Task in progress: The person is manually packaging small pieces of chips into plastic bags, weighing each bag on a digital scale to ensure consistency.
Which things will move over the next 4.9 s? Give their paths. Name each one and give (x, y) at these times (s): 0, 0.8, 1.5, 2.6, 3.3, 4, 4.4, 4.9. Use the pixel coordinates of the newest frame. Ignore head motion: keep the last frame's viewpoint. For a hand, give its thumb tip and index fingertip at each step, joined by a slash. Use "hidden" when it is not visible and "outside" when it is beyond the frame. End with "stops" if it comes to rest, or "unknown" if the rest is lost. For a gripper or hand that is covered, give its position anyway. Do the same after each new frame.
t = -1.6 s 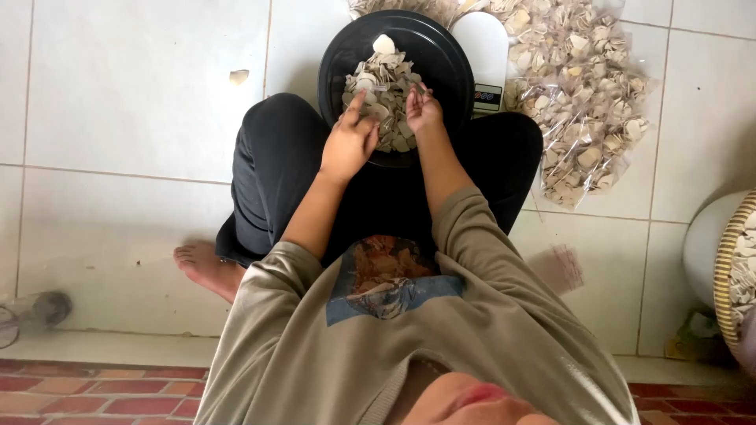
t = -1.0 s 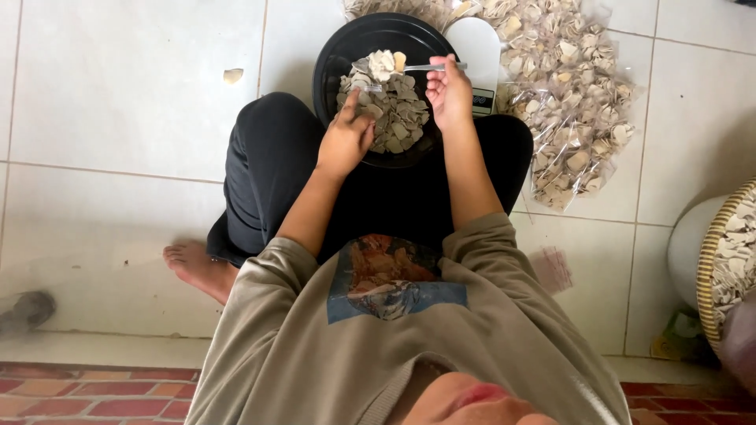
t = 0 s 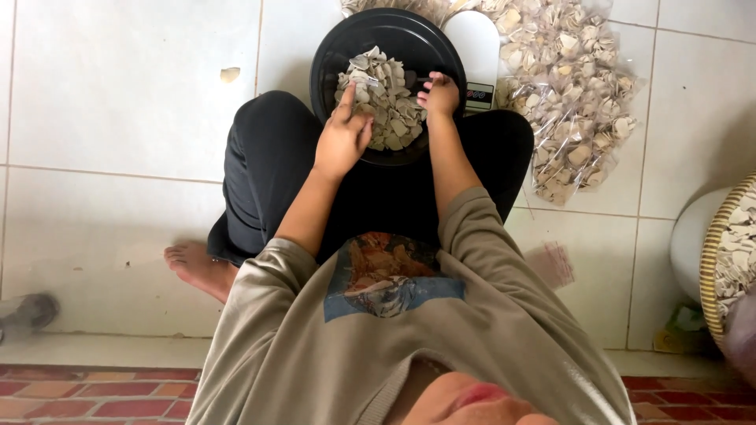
metal spoon: (423, 80) (408, 75) (399, 71) (440, 112) (499, 75) (462, 93) stops
black plastic bowl: (387, 86) (387, 86) (387, 86) (387, 86) (387, 86) (369, 69) stops
small clear plastic bag: (361, 94) (362, 97) (353, 93) (375, 108) (494, 48) (468, 44) stops
left hand: (370, 122)/(371, 117) (370, 124)/(371, 118) (362, 116)/(364, 107) (360, 112)/(360, 103) (367, 131)/(369, 126) (377, 149)/(368, 142) (373, 145)/(375, 132) (373, 146)/(376, 135)
right hand: (442, 74)/(430, 75) (432, 83)/(421, 75) (419, 50)/(400, 62) (398, 119)/(394, 111) (503, 36)/(500, 34) (481, 65)/(482, 52) (483, 73)/(486, 60) (484, 67)/(482, 60)

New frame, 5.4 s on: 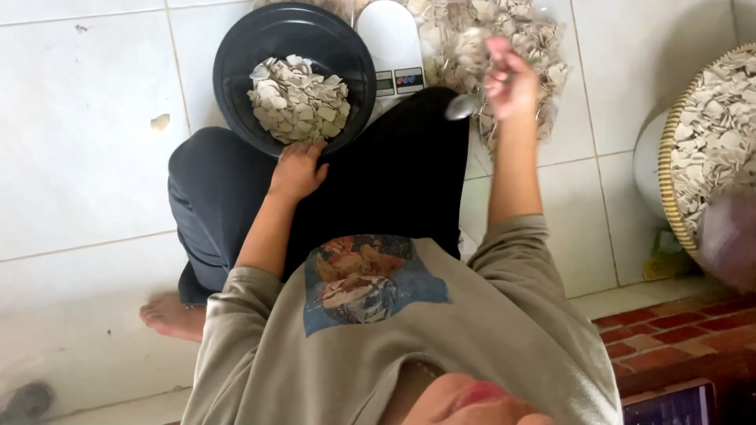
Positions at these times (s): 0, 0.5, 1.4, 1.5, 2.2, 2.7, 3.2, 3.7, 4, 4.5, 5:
metal spoon: (486, 94) (571, 124) hidden hidden (518, 199) (388, 159) (397, 153) hidden hidden hidden hidden
black plastic bowl: (294, 79) (313, 92) (319, 90) (320, 91) (315, 90) stops
small clear plastic bag: (474, 50) (582, 96) hidden hidden hidden hidden hidden hidden hidden hidden hidden
small clear plastic bag: hidden hidden (530, 219) (530, 219) (524, 207) (346, 118) (310, 130) (303, 114) (313, 129) (307, 131) (308, 124)
small clear plastic bag: hidden hidden hidden hidden (524, 207) (360, 131) (365, 106) (441, 156) (425, 163) stops
left hand: (326, 165)/(324, 142) (331, 175)/(331, 159) (339, 175)/(337, 156) (338, 174)/(336, 156) (334, 166)/(333, 149) (321, 126)/(354, 114) (315, 128)/(324, 115) (311, 118)/(318, 113) (322, 126)/(324, 122) (323, 137)/(325, 128) (293, 135)/(284, 115)
right hand: (503, 53)/(494, 40) (585, 92)/(584, 87) (493, 211)/(515, 217) (502, 214)/(507, 218) (521, 192)/(523, 194) (377, 126)/(368, 127) (383, 120)/(375, 118) (428, 182)/(449, 158) (406, 134)/(405, 115) (327, 139)/(334, 123) (331, 128)/(333, 124)

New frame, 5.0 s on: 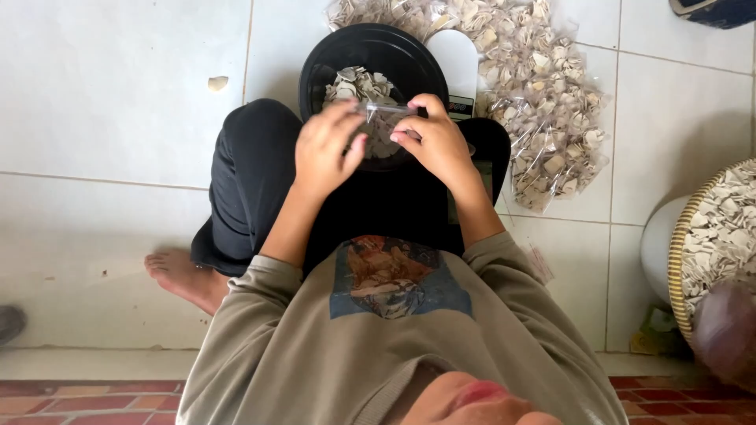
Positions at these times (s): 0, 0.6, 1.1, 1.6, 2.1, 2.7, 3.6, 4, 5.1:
metal spoon: hidden hidden hidden hidden (379, 106) (379, 100) (379, 83) (392, 74) (385, 96)
small clear plastic bag: (383, 128) (368, 136) (329, 104) (334, 118) (361, 156) (363, 145) (358, 142) (357, 137) (361, 127)
left hand: (366, 134)/(365, 113) (362, 138)/(360, 136) (308, 111)/(308, 109) (309, 117)/(310, 114) (347, 146)/(347, 139) (349, 147)/(350, 140) (345, 138)/(348, 137) (343, 135)/(345, 131) (357, 139)/(354, 135)
right hand: (396, 137)/(399, 133) (380, 146)/(378, 134) (375, 99)/(376, 104) (356, 116)/(358, 106) (407, 102)/(395, 106) (393, 94)/(383, 94) (408, 67)/(392, 75) (417, 60)/(402, 67) (405, 99)/(394, 94)

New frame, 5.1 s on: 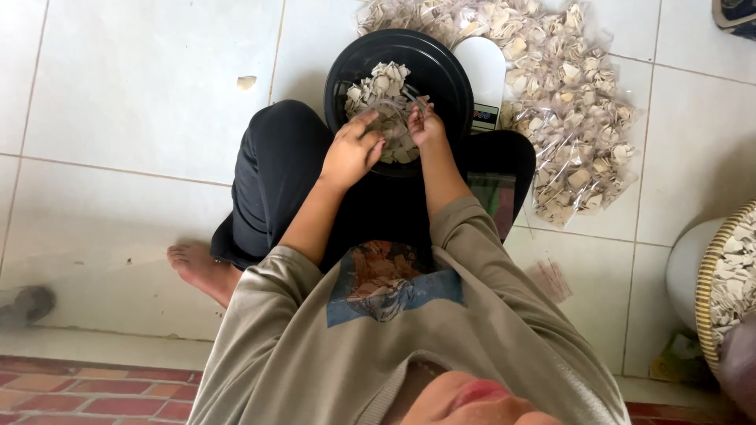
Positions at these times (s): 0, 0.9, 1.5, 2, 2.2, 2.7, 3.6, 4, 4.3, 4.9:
metal spoon: (410, 98) (415, 89) (435, 79) (408, 106) (405, 100) (409, 87) (385, 91) (435, 81) (405, 101) (407, 90)
small clear plastic bag: (389, 128) (377, 123) (375, 120) stops
right hand: (430, 102)/(419, 97) (449, 63)/(427, 77) (451, 71)/(439, 71) (426, 107)/(414, 103) (421, 101)/(411, 96) (435, 88)/(420, 86) (392, 70)/(385, 79) (446, 75)/(439, 75) (426, 98)/(416, 96) (428, 92)/(417, 89)

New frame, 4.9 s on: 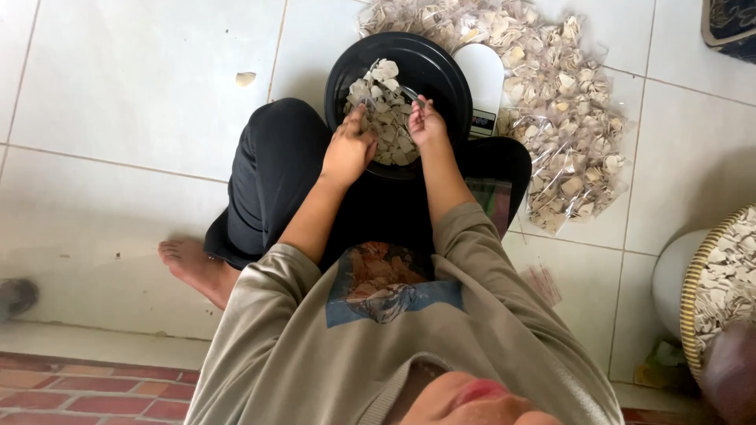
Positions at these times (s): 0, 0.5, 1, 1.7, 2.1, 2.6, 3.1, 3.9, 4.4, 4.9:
metal spoon: (409, 94) (417, 87) (423, 75) (404, 105) (414, 87) (391, 91) (429, 98) (594, 142) (553, 190) (562, 200)
small clear plastic bag: (377, 120) (371, 117) (368, 111) (374, 115) (370, 115) (365, 109) (384, 113) (541, 107) (531, 183) (536, 186)
left hand: (376, 141)/(375, 136) (372, 139)/(369, 136) (371, 139)/(367, 141) (377, 140)/(377, 135) (374, 138)/(372, 133) (371, 136)/(369, 132) (383, 133)/(377, 129) (379, 130)/(385, 120) (380, 133)/(386, 129) (379, 134)/(386, 130)
right hand: (430, 98)/(419, 94) (452, 73)/(435, 78) (442, 64)/(431, 66) (427, 106)/(418, 103) (442, 88)/(429, 86) (392, 76)/(385, 86) (409, 97)/(400, 88) (555, 117)/(559, 112) (540, 187)/(540, 186) (555, 182)/(564, 172)

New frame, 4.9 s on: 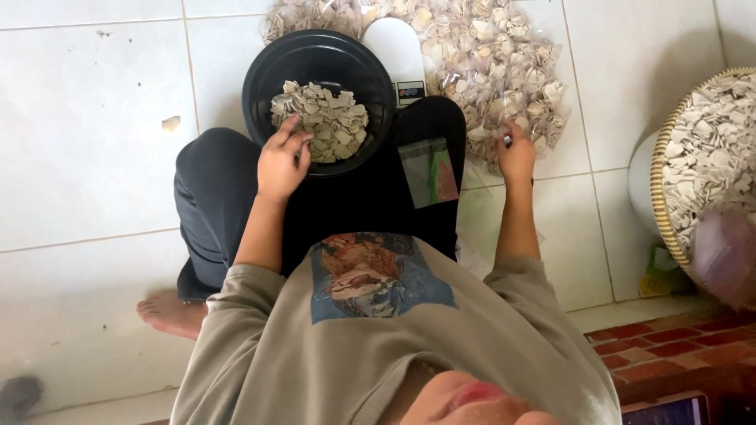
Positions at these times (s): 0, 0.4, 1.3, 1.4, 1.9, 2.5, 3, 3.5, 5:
metal spoon: (512, 148) hidden hidden hidden hidden hidden hidden hidden (313, 107)
small clear plastic bag: (429, 172) (430, 172) (341, 119) (338, 120) (333, 122) (336, 129) (331, 134) (334, 129) (323, 187)
left hand: (305, 142)/(310, 136) (311, 145)/(317, 140) (348, 130)/(331, 100) (344, 129)/(330, 105) (343, 129)/(327, 111) (350, 137)/(335, 117) (345, 142)/(337, 120) (334, 131)/(325, 118) (331, 177)/(334, 173)
right hand: (499, 132)/(505, 119) (434, 165)/(452, 167) (358, 127)/(363, 122) (359, 126)/(363, 113) (365, 126)/(381, 89) (358, 136)/(363, 113) (353, 136)/(367, 133) (360, 142)/(369, 137) (313, 113)/(306, 110)

